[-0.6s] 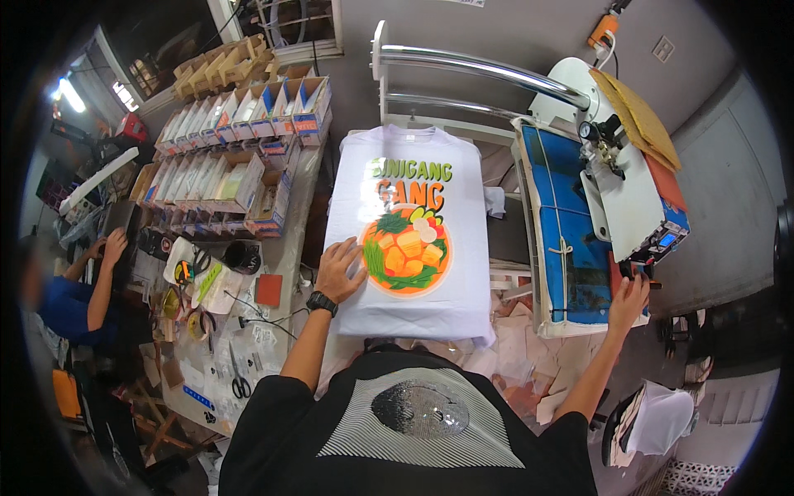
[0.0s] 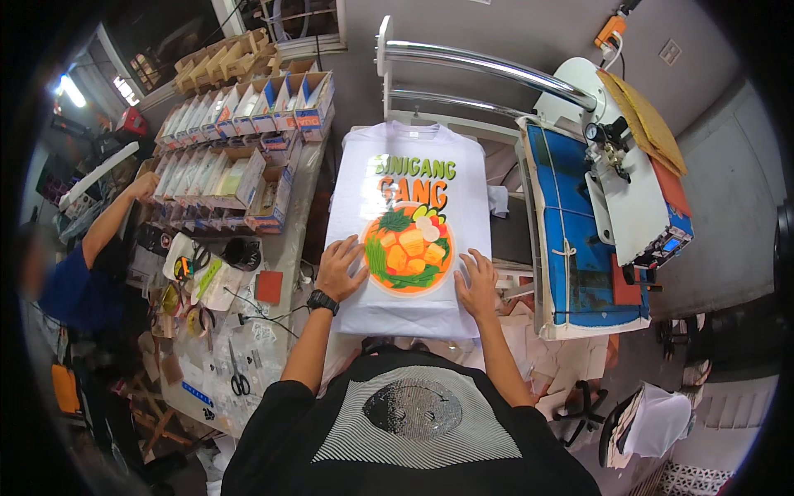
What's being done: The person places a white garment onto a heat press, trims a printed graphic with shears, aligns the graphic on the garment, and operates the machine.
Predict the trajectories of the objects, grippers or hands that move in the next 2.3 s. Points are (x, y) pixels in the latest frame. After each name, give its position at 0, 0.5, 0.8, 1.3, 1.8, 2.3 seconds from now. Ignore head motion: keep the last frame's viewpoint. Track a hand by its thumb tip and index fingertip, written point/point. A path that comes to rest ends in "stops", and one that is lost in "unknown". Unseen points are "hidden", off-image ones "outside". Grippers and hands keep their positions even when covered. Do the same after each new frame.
white and blue heat press head: (612, 211) (612, 211) (612, 211) (612, 211) (612, 209) (582, 201)
left hand: (365, 269)/(362, 245) (364, 269)/(362, 248) (364, 268)/(361, 247) (304, 260)/(306, 251) (324, 389)/(324, 391) (330, 366)/(333, 365)
right hand: (459, 275)/(464, 257) (456, 276)/(461, 258) (456, 276)/(461, 258) (608, 280)/(606, 273) (628, 274)/(633, 278) (597, 273)/(601, 273)

